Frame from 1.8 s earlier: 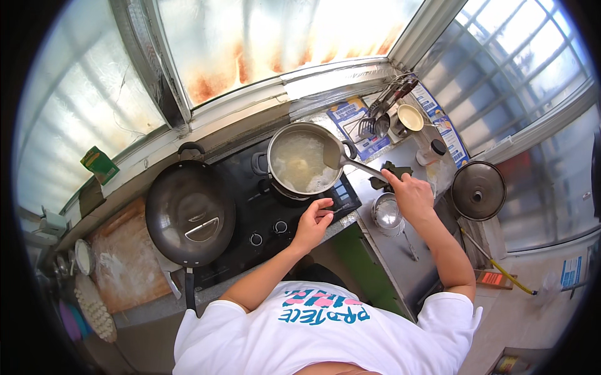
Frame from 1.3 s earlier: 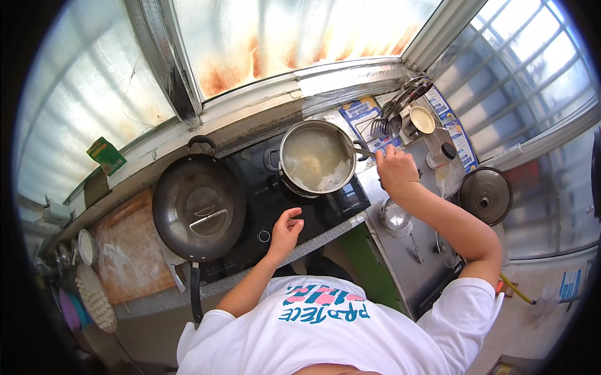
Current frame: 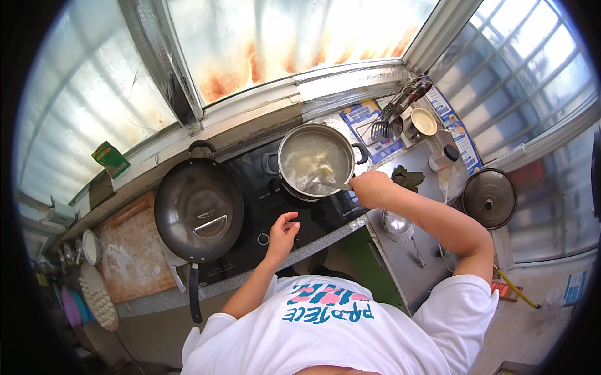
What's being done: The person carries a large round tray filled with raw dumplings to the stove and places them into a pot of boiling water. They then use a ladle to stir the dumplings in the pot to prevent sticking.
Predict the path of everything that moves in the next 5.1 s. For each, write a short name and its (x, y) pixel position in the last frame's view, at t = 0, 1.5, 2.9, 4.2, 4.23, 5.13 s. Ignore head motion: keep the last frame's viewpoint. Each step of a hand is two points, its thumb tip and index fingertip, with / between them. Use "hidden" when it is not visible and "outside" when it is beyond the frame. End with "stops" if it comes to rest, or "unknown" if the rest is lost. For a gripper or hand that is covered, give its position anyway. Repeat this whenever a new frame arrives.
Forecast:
metal spatula with dark handle: (338, 186) (352, 159) (347, 150) (363, 169) (361, 170) (346, 155)
right hand: (365, 194)/(364, 194) (369, 169)/(370, 167) (382, 158)/(373, 153) (387, 168)/(384, 166) (387, 170)/(384, 169) (384, 162)/(375, 161)

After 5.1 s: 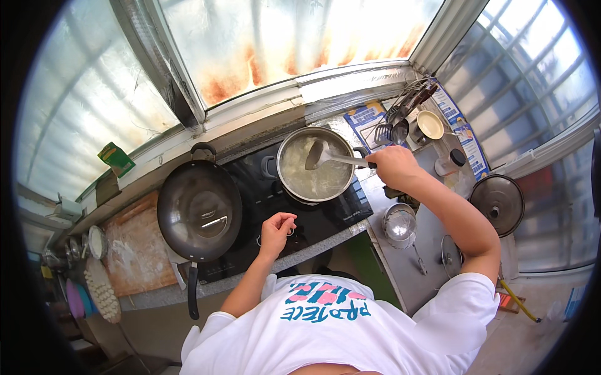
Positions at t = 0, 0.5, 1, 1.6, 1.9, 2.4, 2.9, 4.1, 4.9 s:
metal spatula with dark handle: (345, 159) (353, 143) (355, 162) (349, 180) (336, 176) (356, 147) (348, 148) (333, 183) (340, 144)
left hand: (293, 219)/(296, 217) (271, 202)/(268, 190) (265, 197)/(260, 174) (266, 196)/(261, 174) (267, 195)/(260, 173) (268, 196)/(260, 174) stops
right hand: (383, 168)/(374, 167) (378, 150)/(378, 147) (372, 166)/(371, 164) (375, 185)/(374, 183) (362, 182)/(355, 180) (382, 157)/(384, 153) (367, 155)/(370, 151) (360, 193)/(351, 187) (366, 147)/(366, 144)

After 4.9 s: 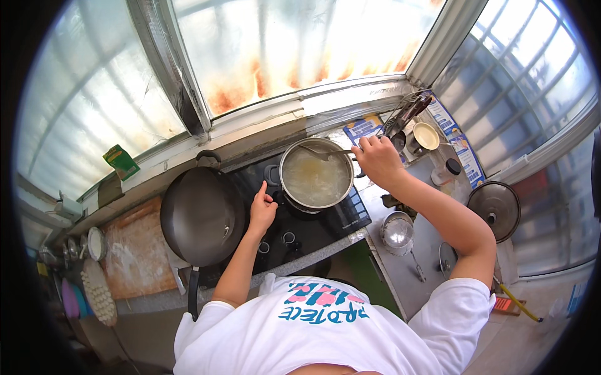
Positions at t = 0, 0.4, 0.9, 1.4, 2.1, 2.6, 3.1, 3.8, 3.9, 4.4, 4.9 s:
metal spatula with dark handle: (340, 153) (342, 150) (357, 174) (348, 184) (346, 162) (342, 149) (352, 171) (338, 194) (333, 191) (331, 177) (338, 155)
right hand: (364, 156)/(364, 153) (360, 153)/(362, 149) (379, 173)/(379, 173) (373, 189)/(371, 188) (377, 167)/(375, 166) (360, 154)/(362, 151) (368, 175)/(368, 173) (364, 198)/(364, 197) (360, 197)/(359, 196) (357, 184)/(355, 183) (361, 161)/(362, 157)

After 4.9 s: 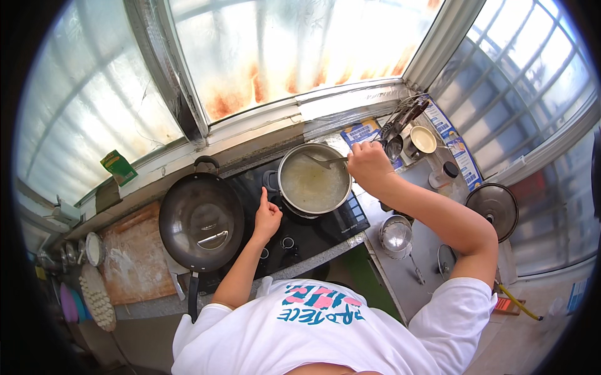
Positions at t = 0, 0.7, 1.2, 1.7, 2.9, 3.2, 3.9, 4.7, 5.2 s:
metal spatula with dark handle: (337, 160) (344, 167) (353, 189) (337, 188) (342, 157) (347, 169) (341, 198) (335, 177) (344, 161)
right hand: (359, 167)/(361, 163) (359, 171)/(359, 167) (375, 188)/(375, 187) (359, 195)/(358, 194) (360, 162)/(364, 158) (365, 172)/(365, 171) (366, 200)/(365, 199) (362, 194)/(349, 176) (381, 167)/(370, 161)

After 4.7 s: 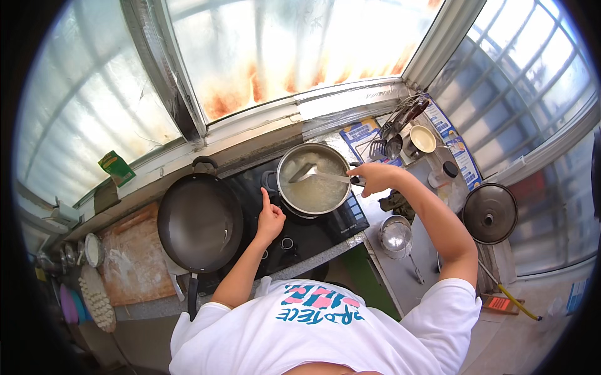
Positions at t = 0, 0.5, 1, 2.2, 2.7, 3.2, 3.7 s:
metal spatula with dark handle: (334, 177) (343, 162) (341, 154) (332, 195) (333, 179) (348, 157) (344, 161)
right hand: (362, 194)/(349, 176) (381, 168)/(370, 162) (362, 157)/(363, 154) (361, 201)/(359, 199) (364, 186)/(352, 180) (376, 163)/(374, 160) (364, 159)/(367, 157)

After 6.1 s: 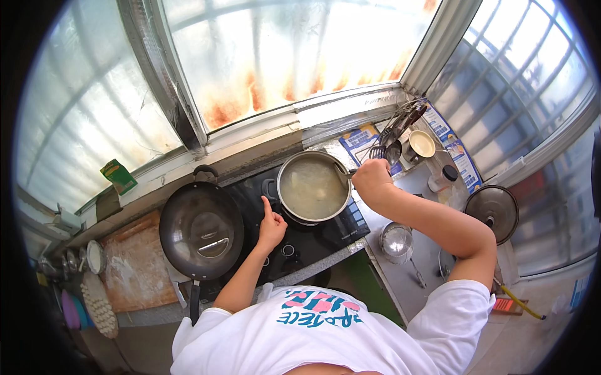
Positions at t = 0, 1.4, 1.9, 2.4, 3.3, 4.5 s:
metal spatula with dark handle: (349, 175) (326, 204) (328, 188) (349, 166) (351, 196) (338, 176)
right hand: (371, 184)/(370, 181) (350, 215)/(349, 215) (357, 196)/(355, 196) (372, 170)/(373, 169) (370, 196)/(369, 193) (371, 179)/(362, 178)

